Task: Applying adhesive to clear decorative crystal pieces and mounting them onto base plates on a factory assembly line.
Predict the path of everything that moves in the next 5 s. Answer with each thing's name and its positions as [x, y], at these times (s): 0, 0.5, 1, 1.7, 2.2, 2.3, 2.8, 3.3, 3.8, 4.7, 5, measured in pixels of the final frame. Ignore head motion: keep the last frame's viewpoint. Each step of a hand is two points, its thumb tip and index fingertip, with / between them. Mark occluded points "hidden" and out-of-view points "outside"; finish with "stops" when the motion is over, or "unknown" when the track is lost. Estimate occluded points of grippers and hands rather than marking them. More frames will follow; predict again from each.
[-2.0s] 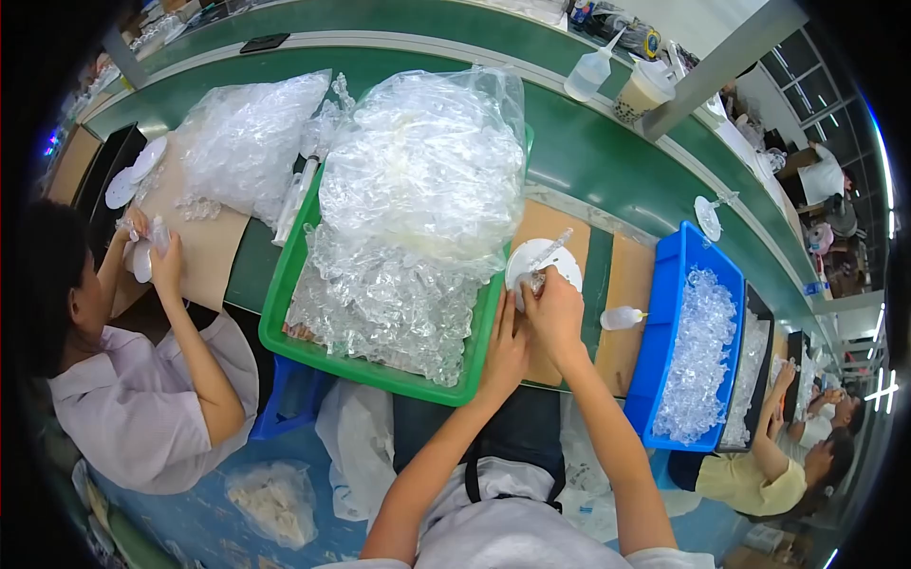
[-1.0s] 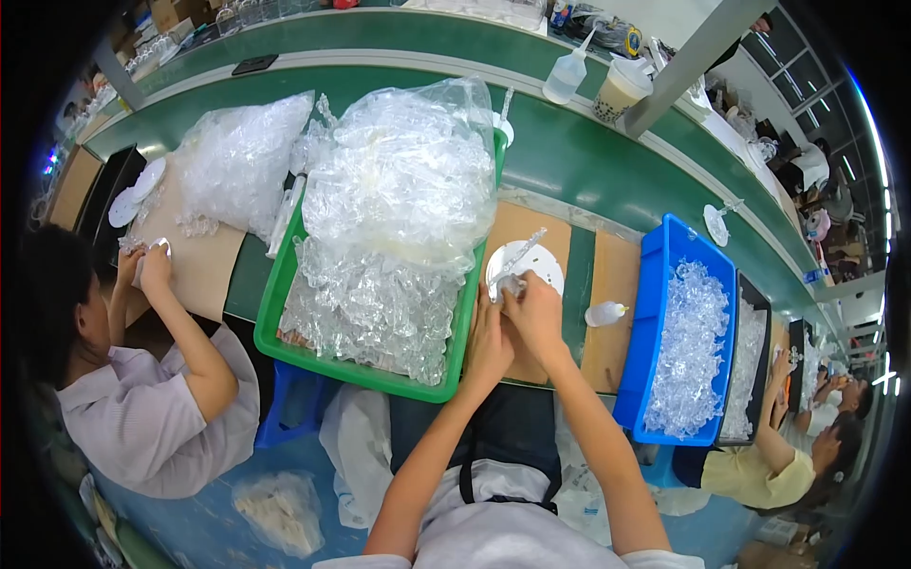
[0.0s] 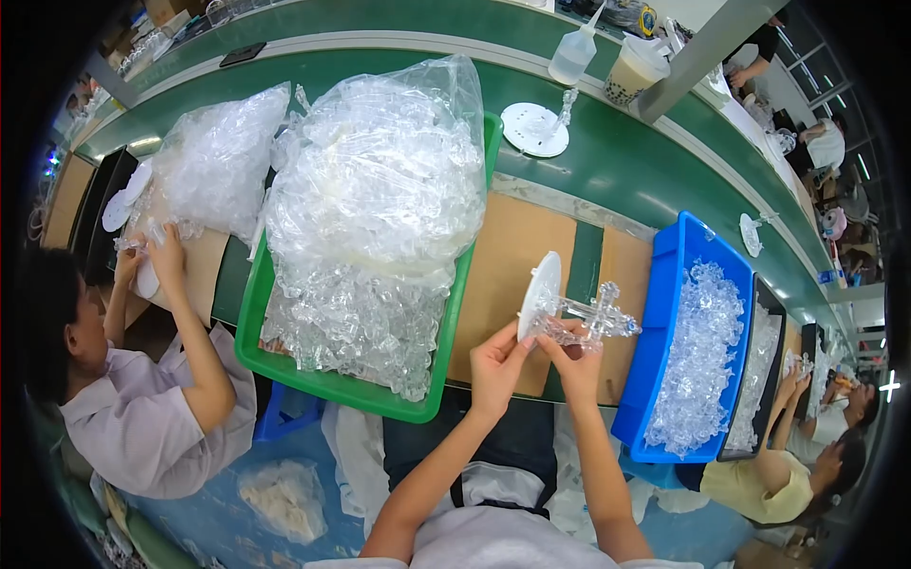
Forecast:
white round base plate with crystal cross: [541, 296] [543, 304] [539, 306] [532, 297] [502, 292] stops
white round base plate with crystal cross: [534, 129] [534, 129] [534, 129] [534, 129] [534, 129] [671, 164] [632, 205] [595, 234] stops
clear crystal figurine: [567, 333] [568, 338] [562, 339] [534, 319] [488, 288] [488, 288] [488, 288] [488, 288] hidden hidden hidden
small clear crystal ornament: hidden hidden hidden hidden hidden hidden hidden hidden [691, 276] [524, 316] [515, 313]
left hand: [531, 340]/[529, 315] [533, 352]/[530, 328] [528, 351]/[528, 330] [512, 335]/[510, 310] [495, 340]/[476, 300] [494, 341]/[476, 301] [480, 357]/[466, 319] [482, 349]/[471, 314] [488, 352]/[476, 315] [483, 357]/[487, 334] [495, 349]/[493, 325]
right hand: [540, 337]/[549, 326] [545, 347]/[558, 340] [544, 355]/[553, 335] [518, 327]/[534, 325] [569, 271]/[569, 251] [647, 169]/[673, 155] [649, 186]/[650, 173] [687, 293]/[686, 279] [685, 285]/[690, 272] [521, 319]/[534, 307] [519, 318]/[533, 308]

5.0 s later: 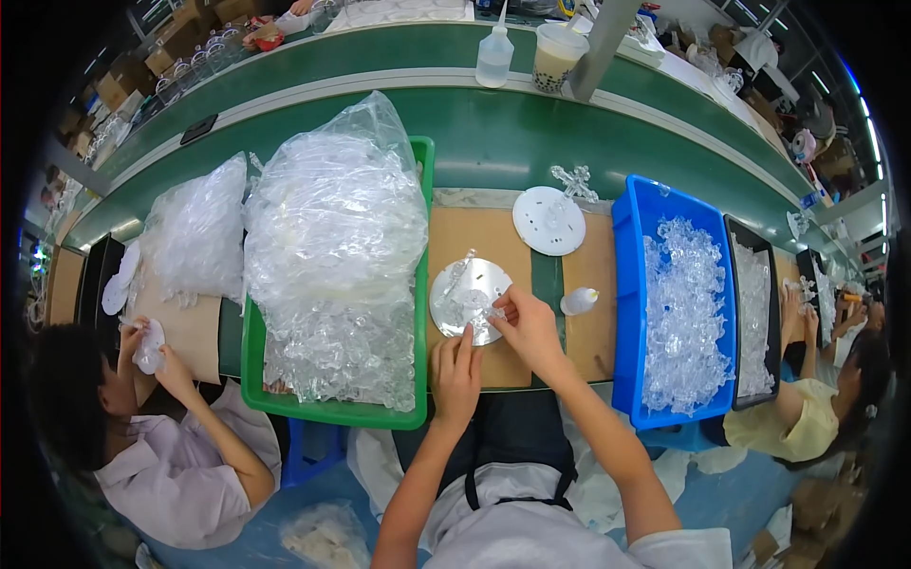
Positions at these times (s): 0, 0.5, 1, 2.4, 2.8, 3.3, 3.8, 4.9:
small glue squeeze bottle: [578, 302] [578, 302] [536, 362] [523, 362] [512, 369] [485, 376] [475, 370] [574, 290]
left hand: [478, 351]/[470, 329] [469, 338]/[463, 321] [464, 340]/[460, 320] [466, 338]/[462, 319] [465, 340]/[463, 319] [453, 330]/[443, 302] [444, 321]/[439, 302] [481, 383]/[465, 354]
right hand: [493, 317]/[504, 304] [529, 335]/[553, 316] [531, 371]/[539, 346] [517, 370]/[521, 344] [507, 378]/[511, 351] [472, 384]/[485, 356] [460, 377]/[474, 353] [563, 334]/[595, 302]

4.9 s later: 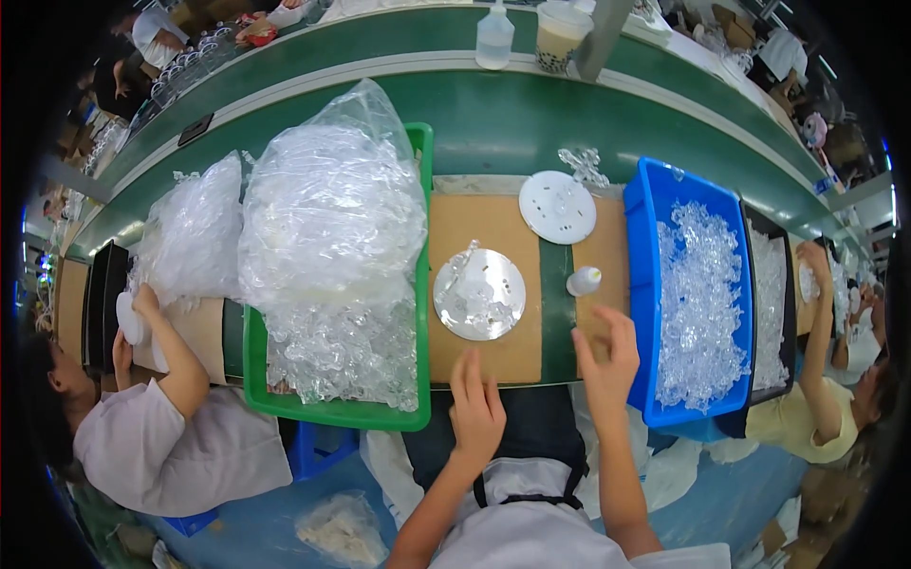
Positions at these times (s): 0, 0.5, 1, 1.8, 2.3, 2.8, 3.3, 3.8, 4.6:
white round base plate with crystal cross: [480, 294] [480, 233] [527, 86] [612, 125] stops
white round base plate with crystal cross: [557, 206] [557, 206] [557, 206] [518, 253] [505, 269] stops
clear crystal figurine: hidden hidden hidden [305, 344] [542, 297] [523, 281] [546, 262] [508, 311] [505, 314]
left hand: [491, 379]/[474, 350] [403, 414]/[400, 392] [348, 358]/[323, 340] [311, 339]/[300, 328] [506, 313]/[499, 292] [477, 332]/[475, 306] [480, 304]/[478, 277] [482, 347]/[478, 319] [482, 355]/[476, 319]
right hand: [575, 328]/[609, 295] [487, 212]/[495, 207] [531, 80]/[539, 72] [535, 219]/[521, 179] [549, 299]/[540, 278] [525, 282]/[522, 275] [540, 259]/[537, 258] [495, 318]/[508, 304] [490, 322]/[511, 317]

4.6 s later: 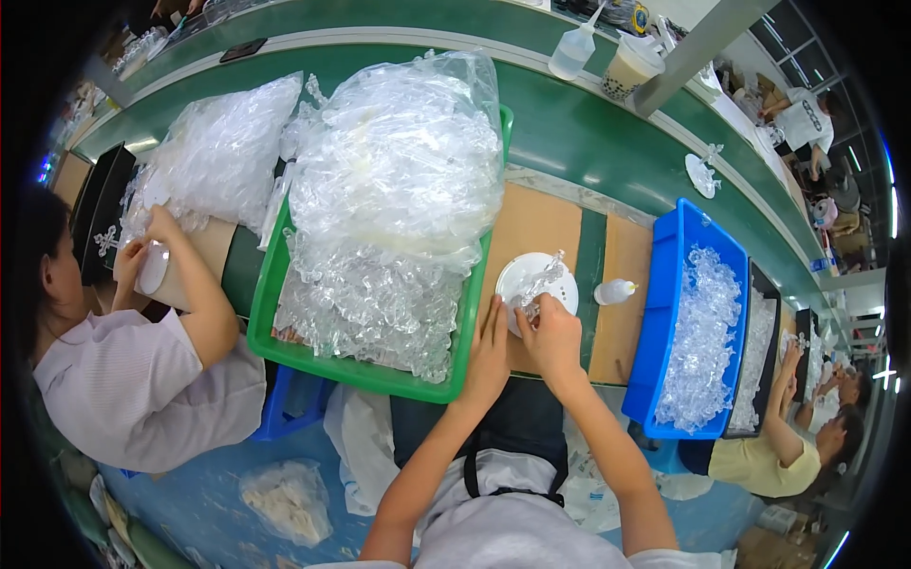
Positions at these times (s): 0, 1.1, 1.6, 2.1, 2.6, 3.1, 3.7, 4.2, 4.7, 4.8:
white round base plate with crystal cross: [537, 292] [554, 301] [561, 307] [540, 286] [517, 274] stops
white round base plate with crystal cross: [348, 66] [348, 66] [348, 66] [348, 66] [348, 66] [602, 159] [593, 206] stops
clear crystal figurine: [530, 306] [580, 331] [584, 335] [549, 303] [509, 280] stops
small clear crystal ornament: hidden hidden hidden hidden hidden hidden [674, 272] [581, 357] [544, 297] [539, 297]
left hand: [497, 341]/[501, 305] [551, 342]/[543, 309] [552, 345]/[545, 316] [529, 316]/[515, 286] [501, 326]/[487, 290] [497, 329]/[485, 289] [498, 338]/[491, 303] [558, 372]/[559, 344] [514, 335]/[509, 312] [510, 335]/[509, 310]
right hand: [515, 311]/[535, 310] [559, 337]/[568, 323] [563, 347]/[574, 330] [535, 309]/[550, 303] [528, 293]/[532, 277] [602, 160]/[604, 159] [667, 291]/[668, 270] [593, 365]/[589, 345] [546, 301]/[557, 293] [545, 298]/[557, 292]

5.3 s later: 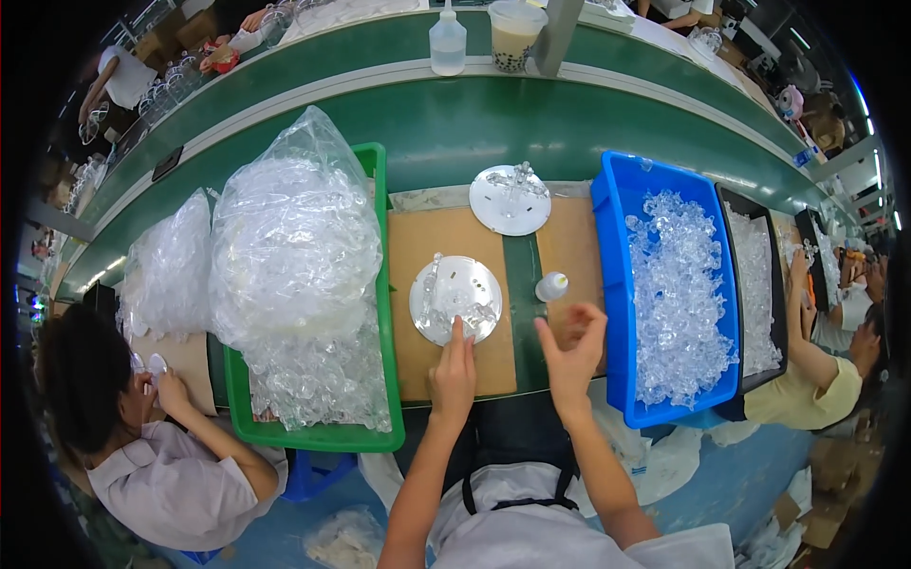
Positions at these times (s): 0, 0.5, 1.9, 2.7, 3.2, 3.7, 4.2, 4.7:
white round base plate with crystal cross: [455, 300] [455, 300] [455, 300] [455, 300] [455, 300] [455, 300] [460, 302] [521, 103]
small glue squeeze bottle: [551, 287] [533, 358] [528, 361] [483, 371] [492, 373] [567, 292] stops
left hand: [470, 342]/[460, 317] [460, 339]/[453, 316] [461, 341]/[453, 317] [441, 322]/[429, 304] [440, 324]/[428, 303] [448, 333]/[430, 310] [466, 370]/[459, 352] [460, 371]/[453, 356]
right hand: [533, 324]/[562, 307] [528, 372]/[535, 343] [523, 372]/[533, 349] [477, 383]/[489, 364] [491, 382]/[501, 358] [555, 307]/[582, 284] [465, 282]/[435, 281] [547, 79]/[551, 66]

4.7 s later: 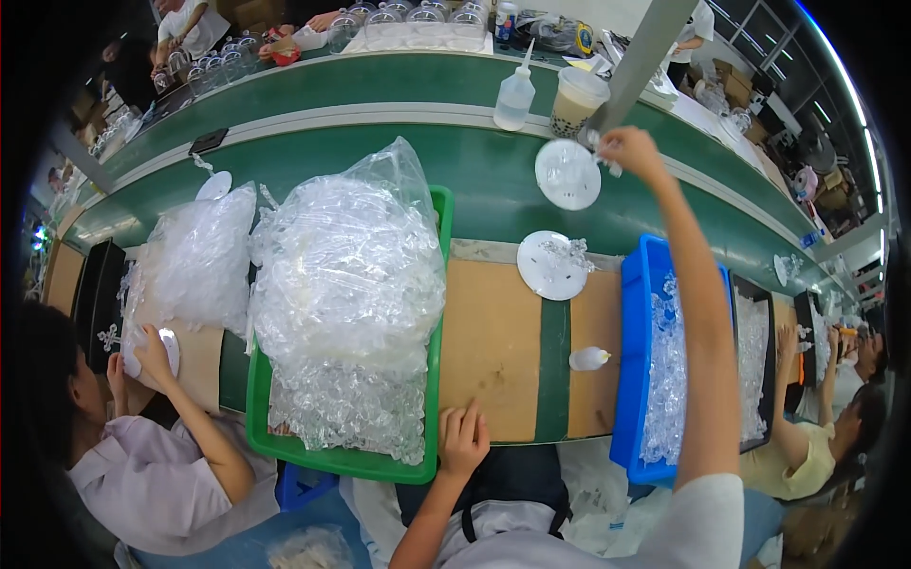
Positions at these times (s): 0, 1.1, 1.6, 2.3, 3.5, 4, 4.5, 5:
white round base plate with crystal cross: [568, 174] [738, 275] stops
white round base plate with crystal cross: [552, 265] [485, 354] [492, 341] [510, 371] stops
clear crystal figurine: hidden [434, 423] [517, 377] [513, 380] [498, 373] [494, 382] stops
small clear crystal ornament: hidden hidden hidden hidden hidden hidden [663, 281] [531, 394]
left hand: [478, 416]/[474, 401] [440, 432]/[432, 418] [475, 352]/[472, 322] [501, 430]/[505, 406] [490, 393]/[470, 365] [477, 402]/[472, 367] [485, 407]/[476, 370] [487, 415]/[486, 399]
right hand: [597, 157]/[601, 144] [537, 376]/[517, 342] [526, 381]/[523, 368] [512, 387]/[518, 364] [489, 374]/[504, 365] [530, 387]/[523, 360] [658, 291]/[666, 280] [529, 405]/[528, 389]

